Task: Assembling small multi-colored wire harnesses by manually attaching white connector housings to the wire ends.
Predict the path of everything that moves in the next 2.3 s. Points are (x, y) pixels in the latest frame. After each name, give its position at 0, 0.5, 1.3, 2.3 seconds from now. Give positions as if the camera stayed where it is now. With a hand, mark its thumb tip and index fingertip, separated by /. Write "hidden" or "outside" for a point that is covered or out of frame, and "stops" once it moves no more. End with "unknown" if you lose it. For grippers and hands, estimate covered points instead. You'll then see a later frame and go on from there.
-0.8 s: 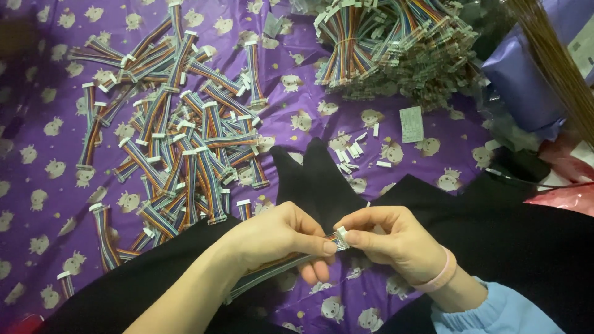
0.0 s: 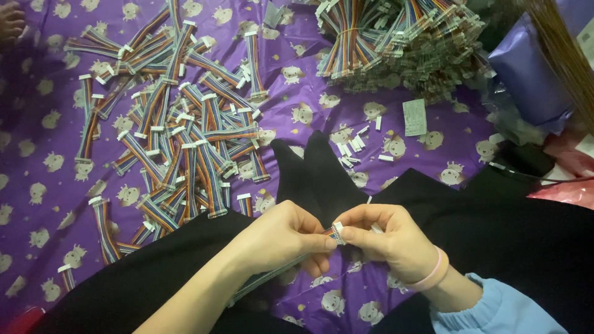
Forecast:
multi-colored ribbon wire: (281, 267) (290, 246) (281, 235) hidden
left hand: (331, 245)/(325, 259) (328, 241)/(325, 263) (325, 233)/(316, 246) (262, 264)/(277, 224)
right hand: (345, 234)/(336, 228) (343, 235)/(333, 229) (344, 222)/(335, 214) (465, 236)/(472, 209)

